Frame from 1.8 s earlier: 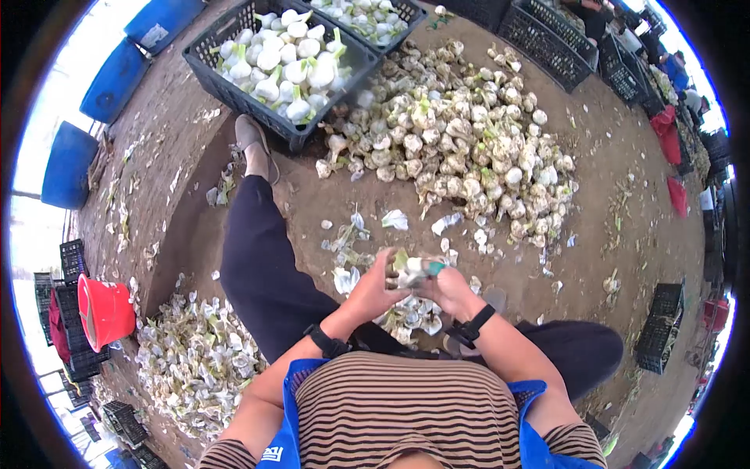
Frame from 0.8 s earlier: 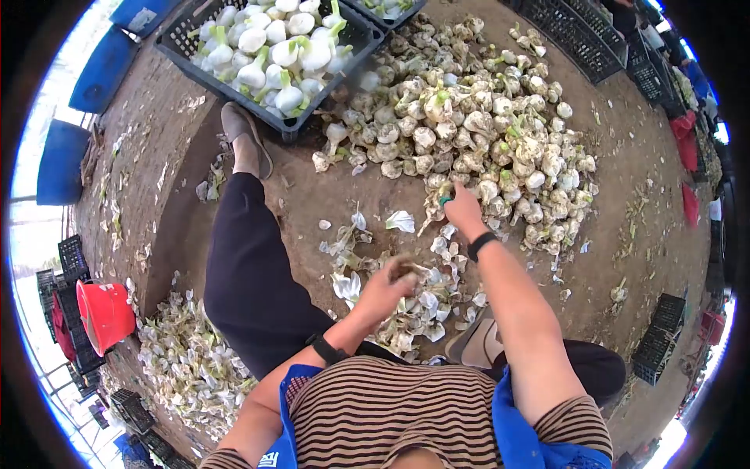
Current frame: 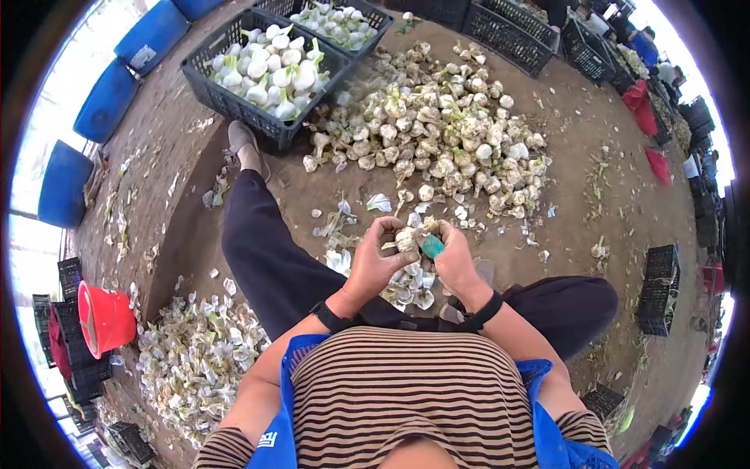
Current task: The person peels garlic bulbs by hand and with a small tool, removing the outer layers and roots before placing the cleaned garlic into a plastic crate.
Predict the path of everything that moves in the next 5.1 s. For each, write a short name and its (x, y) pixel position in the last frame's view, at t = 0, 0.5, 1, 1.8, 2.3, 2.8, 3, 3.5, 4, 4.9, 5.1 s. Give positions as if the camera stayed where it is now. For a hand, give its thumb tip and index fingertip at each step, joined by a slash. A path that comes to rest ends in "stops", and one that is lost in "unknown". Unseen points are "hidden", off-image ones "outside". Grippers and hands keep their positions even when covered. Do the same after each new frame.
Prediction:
garlic bulb with stem: (407, 239) (423, 227) (435, 230) (431, 229) (414, 224) (415, 226) (422, 233) (414, 238) (413, 234) (411, 223) (386, 154)
left hand: (415, 257)/(401, 225) (423, 232)/(416, 217) (440, 244)/(431, 214) (428, 230)/(429, 219) (413, 226)/(413, 213) (410, 226)/(411, 220) (422, 232)/(419, 225) (414, 249)/(405, 219) (413, 248)/(408, 216) (408, 216)/(414, 216) (379, 140)/(387, 144)
right hand: (418, 236)/(418, 230) (436, 232)/(433, 223) (446, 233)/(442, 226) (447, 221)/(443, 207) (445, 232)/(437, 212) (442, 232)/(437, 223) (445, 233)/(442, 218) (438, 236)/(432, 222) (450, 236)/(445, 226) (432, 252)/(423, 245) (435, 240)/(430, 235)

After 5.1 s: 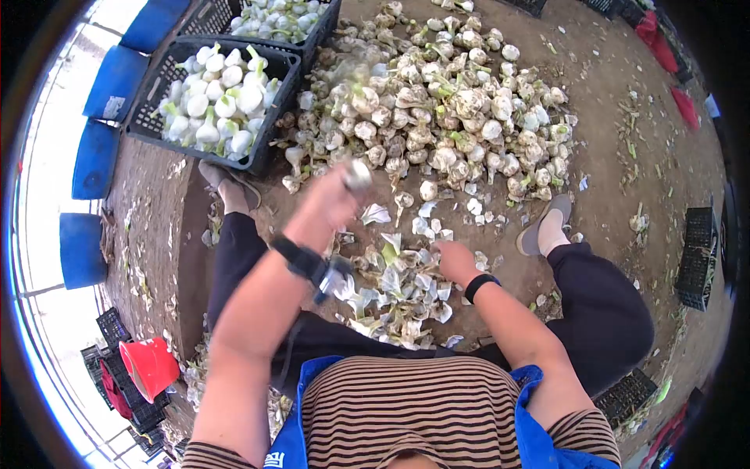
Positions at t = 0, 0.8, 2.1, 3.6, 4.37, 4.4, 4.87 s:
garlic bulb with stem: (429, 190) (392, 248) (394, 279) (379, 277) (388, 294) (388, 295) (387, 289)
left hand: (343, 161)/(355, 162) (394, 256)/(395, 241) (411, 313)/(385, 273) (375, 292)/(375, 270) (371, 290)/(392, 280) (373, 291)/(392, 281) (400, 315)/(388, 277)
right hand: (443, 257)/(436, 249) (410, 263)/(413, 244) (420, 284)/(417, 273) (415, 301)/(405, 286) (410, 301)/(404, 288) (410, 301)/(404, 288) (422, 286)/(407, 275)

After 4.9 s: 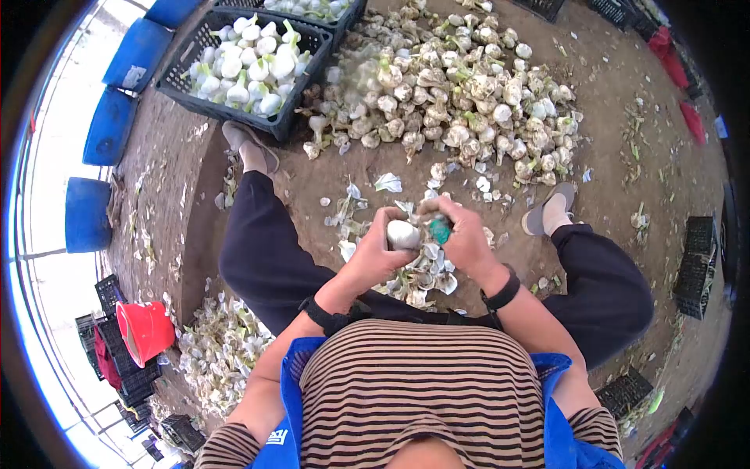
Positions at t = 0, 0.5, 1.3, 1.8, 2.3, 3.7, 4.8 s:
garlic bulb with stem: (402, 234) (310, 26) hidden hidden hidden hidden hidden
small garlic bulb with thin stem: (438, 171) (438, 171) (413, 224) (404, 223) (412, 224) (386, 230) (395, 239)
left hand: (416, 251)/(406, 216) (296, 37)/(316, 39) (419, 242)/(404, 210) (388, 221)/(401, 212) (389, 218)/(406, 208) (384, 224)/(394, 223) (388, 232)/(392, 232)
right hand: (438, 224)/(425, 211) (451, 203)/(450, 196) (423, 220)/(421, 217) (424, 224)/(420, 215) (426, 223)/(425, 213) (410, 229)/(400, 217) (430, 227)/(424, 216)

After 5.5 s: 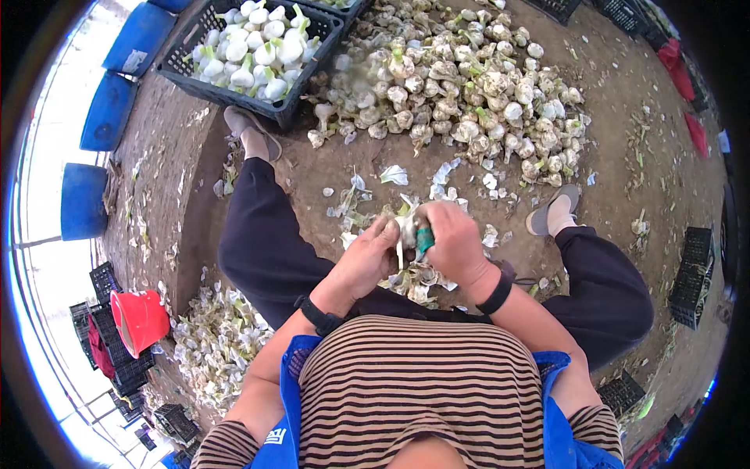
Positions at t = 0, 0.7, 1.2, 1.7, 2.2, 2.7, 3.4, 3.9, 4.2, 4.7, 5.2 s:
small garlic bulb with thin stem: (405, 230) (401, 214) hidden hidden hidden hidden hidden hidden hidden hidden hidden
large garlic bulb: (422, 134) (422, 134) (422, 134) (422, 134) (422, 134) (420, 136) (413, 214) (411, 218) (405, 215) (411, 220) (399, 219)
left hand: (390, 216)/(405, 220) (393, 210)/(406, 207) (326, 15)/(353, 16) (425, 196)/(432, 199) (416, 224)/(420, 235) (398, 201)/(400, 193) (417, 233)/(403, 203) (424, 245)/(400, 206) (394, 218)/(404, 200) (424, 243)/(402, 201) (414, 245)/(391, 202)
right hand: (429, 226)/(423, 213) (467, 214)/(455, 196) (450, 203)/(446, 199) (434, 196)/(438, 178) (441, 192)/(439, 181) (414, 157)/(416, 150) (448, 214)/(442, 196) (427, 217)/(433, 203) (430, 211)/(432, 188) (420, 216)/(424, 206) (422, 216)/(422, 199)

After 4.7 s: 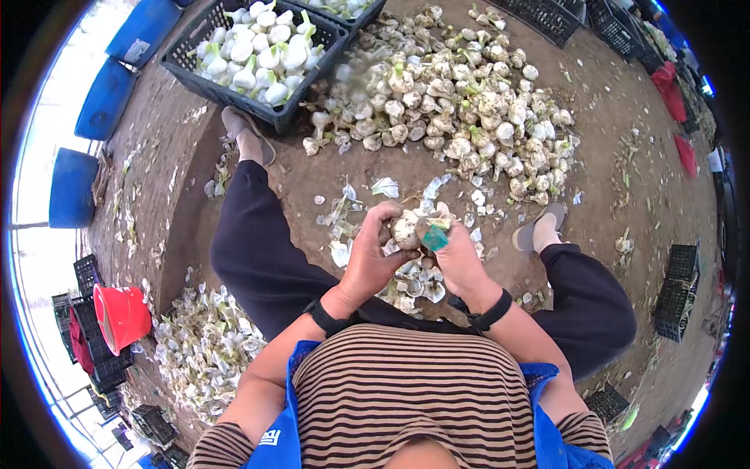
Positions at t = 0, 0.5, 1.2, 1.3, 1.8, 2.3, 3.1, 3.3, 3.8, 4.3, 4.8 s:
large garlic bulb: (407, 230) (395, 227) (400, 228) (399, 228) (404, 226) (406, 232) (391, 228) (390, 227) (414, 259) (401, 243) (292, 85)
left hand: (417, 253)/(398, 211) (409, 253)/(387, 212) (406, 247)/(390, 217) (412, 248)/(388, 213) (385, 229)/(396, 211) (380, 215)/(400, 216) (377, 225)/(389, 211) (378, 218)/(396, 212) (414, 263)/(415, 240) (407, 260)/(395, 215) (273, 70)/(290, 65)
right hand: (415, 227)/(419, 217) (417, 226)/(417, 211) (423, 232)/(432, 214) (424, 227)/(429, 211) (432, 228)/(424, 218) (421, 246)/(412, 239) (452, 245)/(457, 230) (417, 231)/(416, 214) (443, 205)/(441, 198) (422, 241)/(415, 226) (445, 245)/(440, 240)

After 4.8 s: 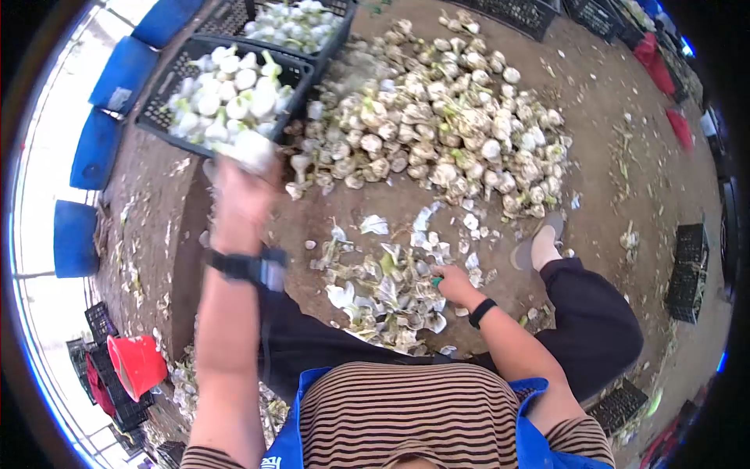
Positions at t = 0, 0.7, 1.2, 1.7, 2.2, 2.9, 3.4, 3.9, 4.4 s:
garlic bulb with green stem: hidden (411, 232) (385, 295) (376, 289) (387, 291) (385, 295) (394, 299) (358, 288) (358, 292)
left hand: (229, 139)/(247, 129) (389, 254)/(392, 247) (406, 320)/(379, 281) (391, 312)/(371, 275) (410, 316)/(378, 275) (365, 277)/(392, 283) (371, 305)/(394, 275) (342, 284)/(364, 272) (363, 290)/(370, 276)
right hand: (439, 280)/(434, 274) (416, 242)/(424, 223) (398, 293)/(395, 290) (400, 289)/(398, 279) (397, 290)/(399, 282) (406, 300)/(401, 287) (423, 288)/(418, 275) (407, 303)/(400, 284) (393, 295)/(382, 285)

